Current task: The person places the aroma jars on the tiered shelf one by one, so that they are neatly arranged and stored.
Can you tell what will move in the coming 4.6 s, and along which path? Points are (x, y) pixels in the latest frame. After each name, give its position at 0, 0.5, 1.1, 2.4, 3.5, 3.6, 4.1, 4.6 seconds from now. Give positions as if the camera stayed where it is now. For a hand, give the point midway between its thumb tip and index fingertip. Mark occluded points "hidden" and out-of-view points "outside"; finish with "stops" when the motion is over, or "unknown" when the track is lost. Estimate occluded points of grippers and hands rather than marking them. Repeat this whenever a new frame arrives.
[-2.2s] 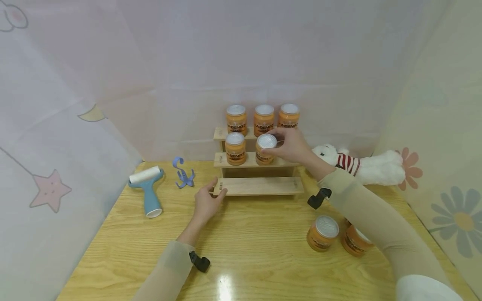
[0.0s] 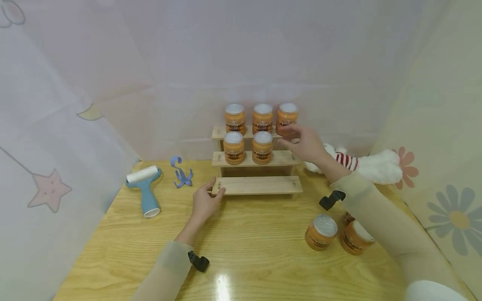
orange aroma jar with silver lid: (321, 232) (321, 232) (321, 232) (321, 232) (313, 195) (312, 192) (307, 178) (300, 161)
right hand: (273, 136) (298, 154) (307, 198) (316, 229) (306, 189) (305, 185) (301, 171) (295, 153)

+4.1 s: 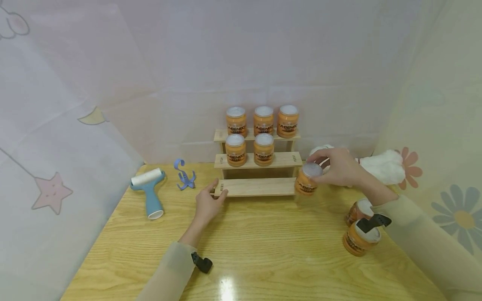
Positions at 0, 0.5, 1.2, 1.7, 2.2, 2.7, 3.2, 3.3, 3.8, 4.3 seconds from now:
orange aroma jar with silver lid: (308, 179) (301, 162) (293, 150) (290, 149) stops
right hand: (302, 172) (296, 155) (286, 143) (283, 141) (283, 142) (285, 142) (286, 142) (286, 143) (299, 137) (329, 158)

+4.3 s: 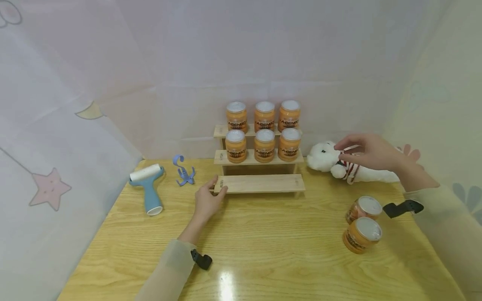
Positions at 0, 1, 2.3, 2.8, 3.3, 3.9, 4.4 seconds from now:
orange aroma jar with silver lid: (364, 210) (364, 210) (366, 204) (359, 190) (341, 177) (299, 165) (276, 165)
right hand: (331, 155) (355, 202) (358, 199) (352, 183) (333, 169) (291, 155) (268, 155)

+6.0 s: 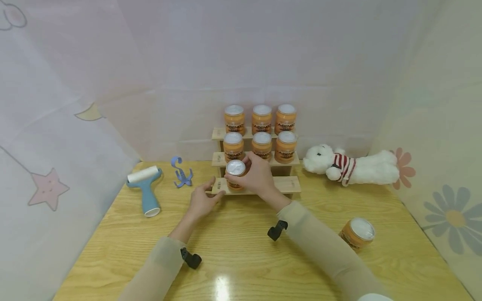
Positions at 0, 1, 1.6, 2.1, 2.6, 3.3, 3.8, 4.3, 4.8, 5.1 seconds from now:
right hand: (228, 172) (228, 175) (228, 173) (230, 172) (253, 163) (318, 161) (341, 182) (348, 208) (350, 226) (350, 231)

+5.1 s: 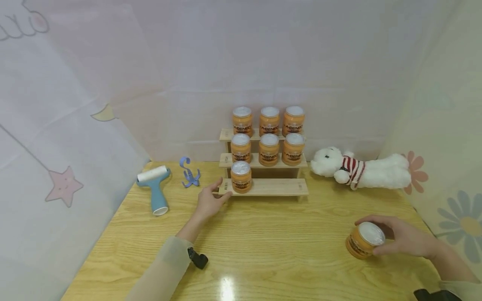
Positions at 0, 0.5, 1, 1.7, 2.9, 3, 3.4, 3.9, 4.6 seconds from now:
orange aroma jar with silver lid: (365, 240) (360, 235) (347, 204) (324, 183) (280, 176) (278, 177) (273, 178) stops
right hand: (359, 235) (354, 231) (344, 200) (322, 175) (276, 169) (274, 170) (269, 171) stops

